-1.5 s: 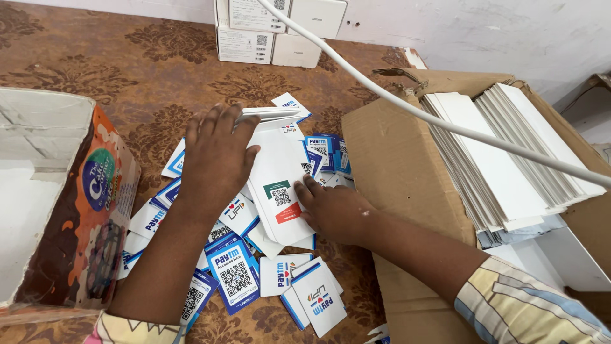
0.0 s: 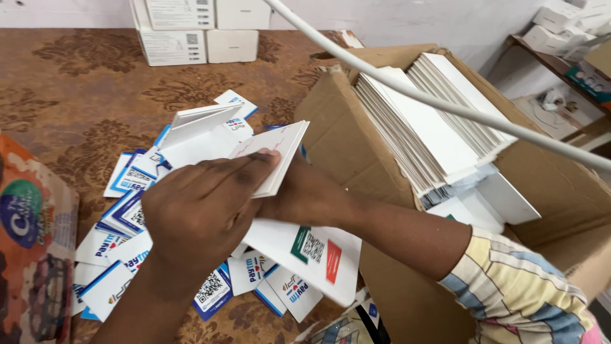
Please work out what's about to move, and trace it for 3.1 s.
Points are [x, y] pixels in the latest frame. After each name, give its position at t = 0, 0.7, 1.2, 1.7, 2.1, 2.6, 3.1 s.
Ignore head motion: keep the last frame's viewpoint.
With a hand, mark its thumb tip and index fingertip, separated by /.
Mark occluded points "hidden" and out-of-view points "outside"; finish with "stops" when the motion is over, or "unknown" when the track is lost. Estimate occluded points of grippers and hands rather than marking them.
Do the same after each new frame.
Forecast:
bunch of white folded QR code stands: [286, 222] [453, 115] [478, 217] [473, 210] [486, 197] [486, 197] hidden
left hand: [253, 187]/[268, 154] [273, 153]/[256, 115] [253, 160]/[240, 127] [233, 167]/[211, 124] [217, 168]/[191, 120] [196, 153]/[178, 114] [194, 146]/[184, 113]
right hand: [243, 208]/[239, 154] [531, 72]/[545, 48] [509, 202]/[503, 187] [499, 185]/[503, 179] [323, 165]/[337, 156] [257, 188]/[248, 136] [264, 187]/[248, 150]

